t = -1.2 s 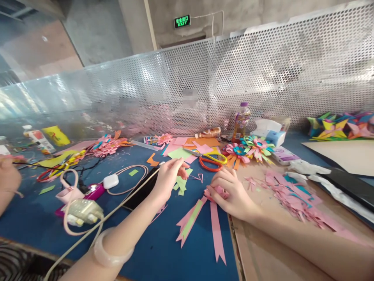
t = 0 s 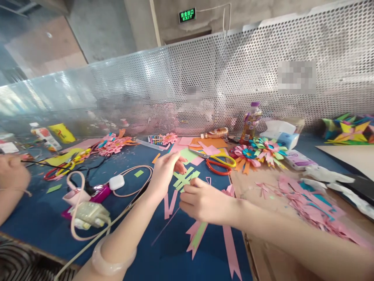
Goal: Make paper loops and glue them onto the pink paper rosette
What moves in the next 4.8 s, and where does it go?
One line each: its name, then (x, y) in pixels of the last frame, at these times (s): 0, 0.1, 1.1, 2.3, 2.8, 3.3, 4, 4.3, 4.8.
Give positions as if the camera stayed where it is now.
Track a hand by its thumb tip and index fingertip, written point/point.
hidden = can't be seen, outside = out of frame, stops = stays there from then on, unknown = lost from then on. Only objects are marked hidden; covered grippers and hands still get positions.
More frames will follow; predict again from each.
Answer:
thin pink paper strip: (167, 225) (179, 215) hidden (233, 218) (237, 220) (234, 204) (229, 198) (230, 197) (232, 194)
left hand: (181, 153)/(186, 163) (191, 160)/(194, 170) (227, 203)/(224, 203) (231, 224)/(229, 223) (232, 233)/(232, 233) (228, 211)/(226, 210) (225, 199)/(221, 200) (227, 198)/(222, 200) (230, 202)/(225, 198)
right hand: (186, 202)/(190, 207) (199, 197)/(198, 199) (237, 195)/(238, 205) (244, 215)/(246, 223) (246, 217)/(239, 225) (235, 207)/(231, 211) (227, 198)/(229, 202) stops

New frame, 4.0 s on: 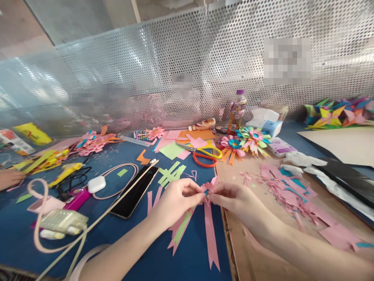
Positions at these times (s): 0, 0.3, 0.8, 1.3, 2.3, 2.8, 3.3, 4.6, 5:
left hand: (205, 195)/(202, 195) (208, 194)/(204, 195) (209, 198)/(206, 193) (209, 199)/(206, 195) (208, 198)/(205, 196) (210, 199)/(204, 198) (210, 198)/(202, 197) (167, 160)/(162, 146) (66, 159)/(59, 155)

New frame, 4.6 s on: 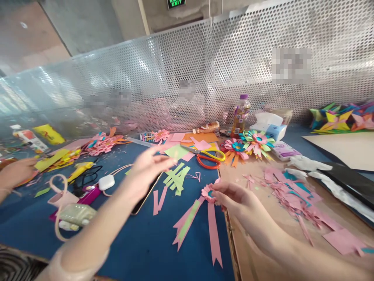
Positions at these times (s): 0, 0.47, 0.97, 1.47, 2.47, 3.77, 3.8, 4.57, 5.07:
thin pink paper strip: (211, 190) (209, 193) (208, 193) (209, 192) hidden (175, 142) (175, 142) (176, 142) (177, 144)
yellow hot glue gun: (81, 169) (81, 169) hidden hidden (209, 144) (208, 174) stops
left hand: (174, 160)/(169, 147) (82, 158)/(76, 154) unknown
right hand: (214, 190)/(210, 191) (211, 195)/(209, 198) (208, 197)/(207, 199) (211, 195)/(209, 198) (207, 153)/(205, 155) (197, 179)/(202, 190) (197, 179)/(201, 189) (199, 182)/(204, 190) (199, 182)/(204, 189)

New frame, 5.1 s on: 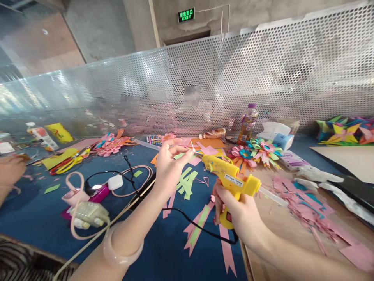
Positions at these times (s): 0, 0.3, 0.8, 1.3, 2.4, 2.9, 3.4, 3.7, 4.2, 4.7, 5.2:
thin pink paper strip: (192, 147) (192, 147) (193, 147) (192, 146) (182, 144) (172, 141) (172, 137) (186, 144) (202, 160) (203, 162) (204, 163)
yellow hot glue gun: (231, 178) (231, 178) (230, 177) (231, 176) (218, 151) (169, 155) (130, 159) stops
left hand: (193, 150)/(183, 142) (193, 150)/(184, 142) (193, 150)/(183, 143) (192, 149)/(183, 142) (184, 146)/(174, 140) (176, 143)/(165, 139) (176, 141)/(167, 137) (189, 150)/(179, 146) (203, 165)/(193, 156) (205, 168)/(197, 158) (205, 169)/(198, 158)
right hand: (214, 184)/(218, 192) (215, 185)/(218, 195) (215, 184)/(218, 193) (216, 184)/(217, 192) (213, 152)/(212, 155) unknown

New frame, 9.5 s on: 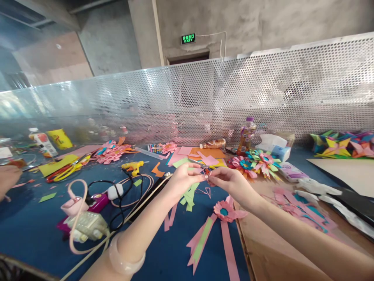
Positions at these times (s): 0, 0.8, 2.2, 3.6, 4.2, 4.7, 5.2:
thin pink paper strip: (207, 173) (209, 173) (210, 173) (210, 175) (209, 176) (209, 176) (218, 174)
left hand: (207, 176)/(201, 167) (208, 174)/(205, 169) (210, 173)/(208, 175) (210, 174)/(209, 175) (210, 174)/(209, 176) (211, 173)/(210, 175) (215, 176)/(215, 177)
right hand: (208, 177)/(209, 180) (215, 177)/(212, 171) (214, 174)/(211, 175) (214, 173)/(210, 176) (214, 173)/(210, 176) (214, 173)/(211, 177) (223, 178)/(217, 174)

